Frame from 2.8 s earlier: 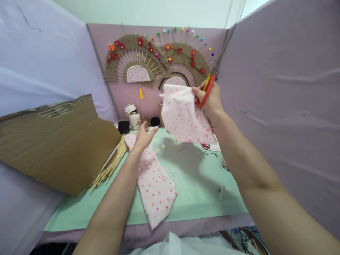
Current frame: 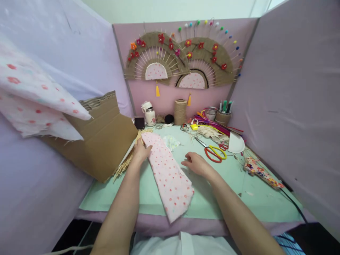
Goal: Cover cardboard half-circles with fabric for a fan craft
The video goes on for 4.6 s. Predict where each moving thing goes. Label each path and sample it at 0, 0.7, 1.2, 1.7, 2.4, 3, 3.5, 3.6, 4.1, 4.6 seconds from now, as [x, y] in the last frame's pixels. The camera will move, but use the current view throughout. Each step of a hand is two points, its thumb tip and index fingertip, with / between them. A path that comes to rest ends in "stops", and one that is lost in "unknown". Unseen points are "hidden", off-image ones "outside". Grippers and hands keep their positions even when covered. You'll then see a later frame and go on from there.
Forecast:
pink dotted fabric strip: [168, 176] [168, 174] [167, 173] [167, 173] [167, 173] [176, 175] [177, 175] [176, 174] [182, 164] [180, 169]
pale patterned fabric scrap: [172, 142] [182, 130] [255, 209] hidden hidden hidden hidden hidden hidden hidden
short twine scrap: [184, 168] [184, 168] [184, 168] [184, 168] [184, 168] [198, 164] hidden hidden hidden hidden
left hand: [151, 146]/[141, 138] [151, 146]/[143, 137] [154, 148]/[149, 142] [153, 149]/[146, 143] [151, 147]/[142, 139] [153, 151]/[154, 146] [154, 150]/[154, 146] [154, 150]/[153, 146] [153, 144]/[150, 137] [147, 174]/[142, 164]
right hand: [183, 163]/[185, 160] [190, 125]/[189, 126] [249, 193]/[251, 196] outside [187, 190]/[190, 186] [204, 167]/[203, 165] [218, 145]/[219, 141] [209, 159]/[211, 160] [210, 169]/[211, 169] [211, 154]/[214, 149]

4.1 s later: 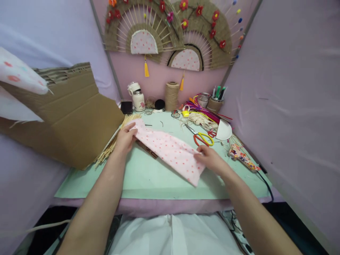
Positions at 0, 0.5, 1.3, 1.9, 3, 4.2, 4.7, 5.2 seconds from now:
pink dotted fabric strip: [169, 151] [166, 155] [157, 152] [167, 154] [166, 157] stops
brown cardboard half-circle: [147, 149] [147, 149] [151, 132] [156, 123] stops
left hand: [138, 130]/[136, 123] [131, 161]/[126, 151] [161, 165]/[158, 151] [152, 142]/[152, 139] [156, 146]/[156, 146] [157, 147]/[159, 148] stops
right hand: [196, 155]/[197, 155] [199, 140]/[202, 136] [149, 126]/[152, 128] [209, 152]/[210, 150] [195, 146]/[192, 146] [194, 147]/[191, 144] [170, 148]/[166, 143] [193, 150]/[194, 148]

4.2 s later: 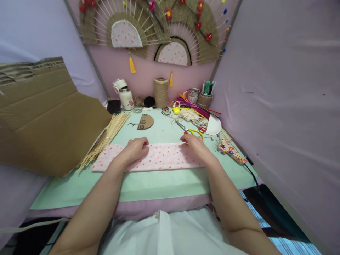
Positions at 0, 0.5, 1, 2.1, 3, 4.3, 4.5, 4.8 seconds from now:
left hand: [145, 147]/[148, 147] [148, 146]/[148, 148] [148, 146]/[148, 148] [146, 145]/[148, 144] [141, 145]/[140, 145] [101, 174]/[109, 164] [106, 165]/[113, 162] [110, 151]/[116, 149]
right hand: [184, 144]/[181, 142] [159, 147]/[155, 142] [183, 147]/[184, 145] [195, 141]/[195, 141] [190, 138]/[190, 136] [188, 176]/[192, 156] stops

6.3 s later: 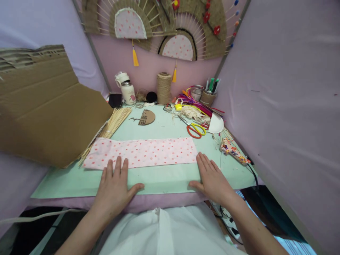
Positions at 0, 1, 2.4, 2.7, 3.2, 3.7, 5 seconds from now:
brown cardboard half-circle: [147, 118] [147, 118] [144, 114] [169, 115] [179, 146] [181, 149] [176, 148]
left hand: [139, 182]/[124, 161] [165, 155]/[152, 140] [164, 155]/[152, 140] [165, 155]/[152, 140] [164, 154]/[152, 140] [164, 153]/[153, 140] [166, 157]/[155, 141]
right hand: [189, 181]/[196, 157] [175, 150]/[185, 138] [146, 105]/[148, 103] [178, 113]/[173, 110] [185, 138]/[187, 144] [185, 141]/[186, 143] [179, 156]/[177, 141]

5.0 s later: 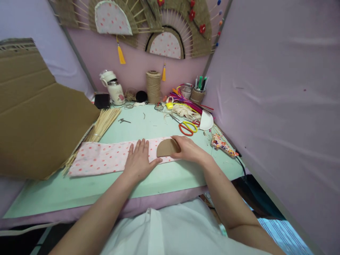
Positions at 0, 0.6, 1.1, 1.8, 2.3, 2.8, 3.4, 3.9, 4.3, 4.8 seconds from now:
red and yellow scissors: [184, 127] [184, 127] [184, 127] [184, 127] [184, 127] [184, 126] [211, 153] [183, 189] [168, 199] [161, 194]
brown cardboard half-circle: [169, 147] [176, 146] [174, 145] [173, 146] stops
left hand: [160, 157]/[147, 141] [173, 153]/[175, 147] [174, 154]/[176, 151] [176, 155]/[177, 151] [174, 156]/[177, 149] [174, 156]/[178, 150] [174, 155]/[176, 148] [147, 162]/[151, 157] [144, 164]/[149, 163] [144, 162]/[148, 163]
right hand: [172, 155]/[170, 140] [192, 160]/[187, 157] [190, 168]/[187, 164] [189, 169]/[186, 164] [190, 129]/[190, 130] [186, 130]/[190, 129] [210, 161]/[211, 156] [183, 184]/[186, 204] [164, 193]/[170, 216] [156, 187]/[159, 208]

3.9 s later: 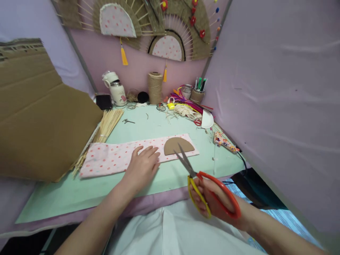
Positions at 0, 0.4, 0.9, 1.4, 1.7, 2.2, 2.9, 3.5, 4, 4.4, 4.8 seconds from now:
red and yellow scissors: [199, 181] [185, 192] [175, 189] [169, 183] [167, 182] [167, 183] [168, 184] [168, 178] [166, 175] [167, 177] [166, 173]
left hand: [157, 160]/[161, 155] [154, 162]/[158, 162] [154, 161]/[157, 161] [155, 161]/[158, 161] [153, 161]/[158, 160] [152, 161]/[157, 161] [153, 161]/[157, 161] [153, 160]/[157, 160] [153, 160]/[157, 159] [153, 159]/[157, 157] [153, 159]/[156, 160]
right hand: [198, 177]/[202, 195] [180, 187]/[187, 208] [170, 183]/[173, 202] [164, 176]/[165, 195] [163, 173]/[165, 192] [162, 174]/[165, 196] [163, 174]/[166, 196] [164, 169]/[165, 187] [161, 167]/[163, 181] [161, 170]/[163, 182] [161, 164]/[161, 180]

